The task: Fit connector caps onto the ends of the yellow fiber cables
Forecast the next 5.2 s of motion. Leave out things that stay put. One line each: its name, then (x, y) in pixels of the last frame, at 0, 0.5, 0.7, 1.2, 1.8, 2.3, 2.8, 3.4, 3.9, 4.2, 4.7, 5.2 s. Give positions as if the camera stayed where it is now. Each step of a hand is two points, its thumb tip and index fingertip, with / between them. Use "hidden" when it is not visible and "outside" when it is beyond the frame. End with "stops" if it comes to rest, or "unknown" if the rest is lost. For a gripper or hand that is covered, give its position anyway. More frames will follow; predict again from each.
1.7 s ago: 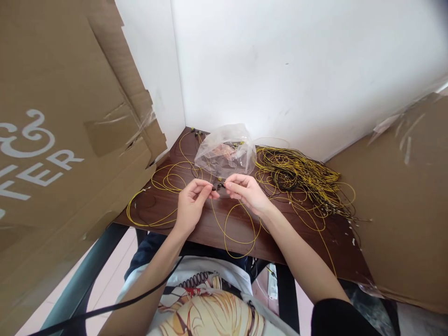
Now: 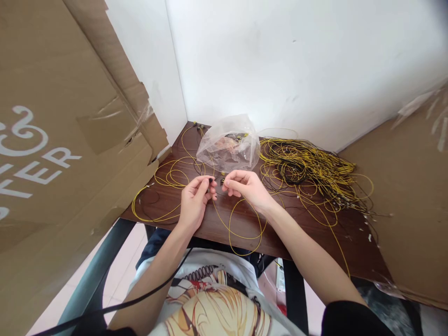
left hand: (211, 180)/(213, 178) (209, 176)/(213, 190) (216, 181)/(219, 181) (221, 187)/(219, 184) (221, 188)/(221, 186) (220, 186)/(219, 186) (221, 187)/(219, 186) (220, 187)/(218, 186) (221, 186)/(219, 186) (221, 187)/(218, 187) (221, 186)/(218, 186) (212, 182)/(209, 184)

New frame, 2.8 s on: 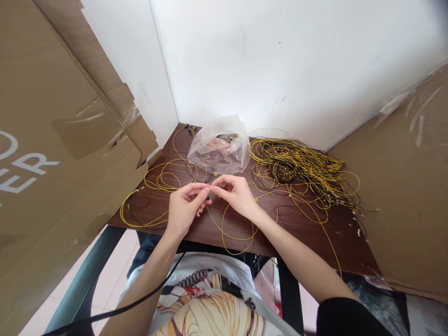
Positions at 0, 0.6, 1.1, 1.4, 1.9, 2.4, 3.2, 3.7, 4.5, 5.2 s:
left hand: (212, 189)/(210, 189) (210, 190)/(209, 188) (211, 189)/(210, 188) (212, 190)/(210, 190) (212, 189)/(210, 189) (202, 185)/(200, 187) (207, 188)/(203, 185) stops
right hand: (208, 189)/(210, 190) (209, 189)/(210, 192) (209, 189)/(211, 192) (209, 189)/(211, 192) (209, 190)/(210, 192) (211, 189)/(214, 190) (212, 190)/(215, 191) (214, 188)/(218, 191) (217, 187)/(220, 190) (215, 186)/(214, 187)

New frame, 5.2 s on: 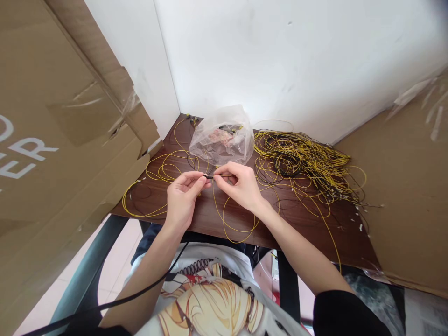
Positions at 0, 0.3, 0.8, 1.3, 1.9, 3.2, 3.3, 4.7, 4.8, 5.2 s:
small black connector cap: (208, 176) (209, 177) (210, 177) (218, 166) stops
left hand: (209, 179)/(204, 175) (209, 179)/(204, 176) (211, 183)/(207, 181) (218, 169)/(217, 165) (215, 171)/(212, 168) (216, 172)/(211, 167) (216, 172)/(212, 167) stops
right hand: (217, 177)/(215, 179) (218, 177)/(216, 180) (220, 179)/(222, 184) (224, 174)/(224, 177) (223, 172)/(223, 175) (220, 170)/(219, 170) stops

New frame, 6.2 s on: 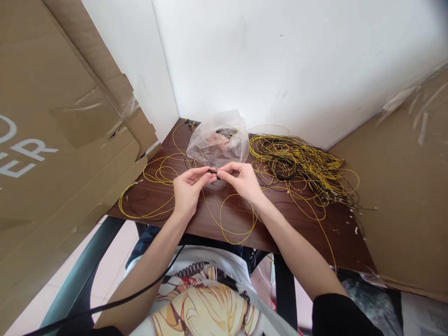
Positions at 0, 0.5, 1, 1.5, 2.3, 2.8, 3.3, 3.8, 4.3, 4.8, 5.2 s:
yellow and black fiber cable: (250, 205) (249, 205) (249, 205) (250, 205) (248, 205) (247, 206) (243, 204) (242, 201) (237, 207) (244, 194) (237, 188)
right hand: (217, 174)/(216, 174) (215, 175)/(214, 174) (218, 174)/(219, 176) (217, 174)/(217, 177) (215, 173)/(214, 173) (217, 172)/(217, 174) (229, 160)/(230, 164) (224, 165)/(221, 161) (223, 173)/(220, 166) (264, 140)/(262, 140) (311, 136)/(317, 136)

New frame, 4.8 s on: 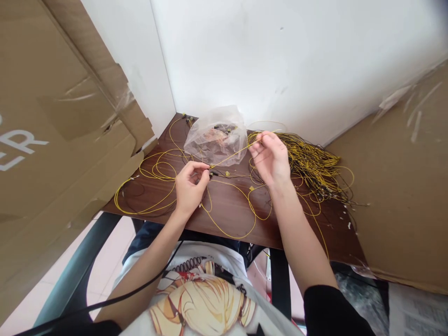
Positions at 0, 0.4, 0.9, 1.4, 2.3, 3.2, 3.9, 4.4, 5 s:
yellow and black fiber cable: (242, 190) (234, 184) (235, 162) (237, 152) (238, 174) (238, 157) (239, 167) (247, 152) (258, 143)
small black connector cap: (209, 169) (210, 169) (209, 168) (208, 168) (217, 172) stops
left hand: (210, 171)/(210, 170) (211, 171)/(210, 168) (210, 170)/(209, 167) (210, 170)/(208, 166) (219, 175)/(217, 172) stops
right hand: (262, 136)/(261, 136) (308, 133)/(314, 133) (317, 140)/(321, 140) (322, 145)/(324, 146) (222, 169)/(220, 170) (254, 145)/(253, 130) (224, 171)/(222, 169) (260, 143)/(259, 144) (289, 131)/(282, 124)

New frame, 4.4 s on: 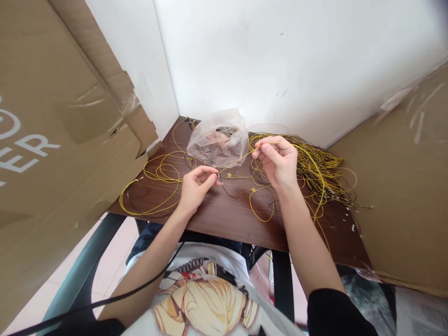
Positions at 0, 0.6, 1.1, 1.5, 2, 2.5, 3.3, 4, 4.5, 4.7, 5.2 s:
yellow and black fiber cable: (249, 154) (259, 145) (242, 175) (242, 175) (242, 173) (242, 174) (241, 174) (239, 171) stops
left hand: (219, 175)/(218, 174) (220, 175)/(217, 174) (221, 176)/(218, 170) (219, 177)/(216, 172) (215, 174)/(215, 170) (206, 168)/(206, 170) (217, 174)/(219, 169) (218, 175)/(217, 167) (213, 172)/(214, 171) (210, 170)/(210, 173) (205, 166)/(203, 169)
right hand: (261, 145)/(261, 146) (290, 133)/(283, 126) (222, 172)/(219, 170) (226, 164)/(223, 161) (229, 160)/(227, 160) (225, 164)/(223, 162) (224, 165)/(223, 165) (219, 173)/(217, 172) stops

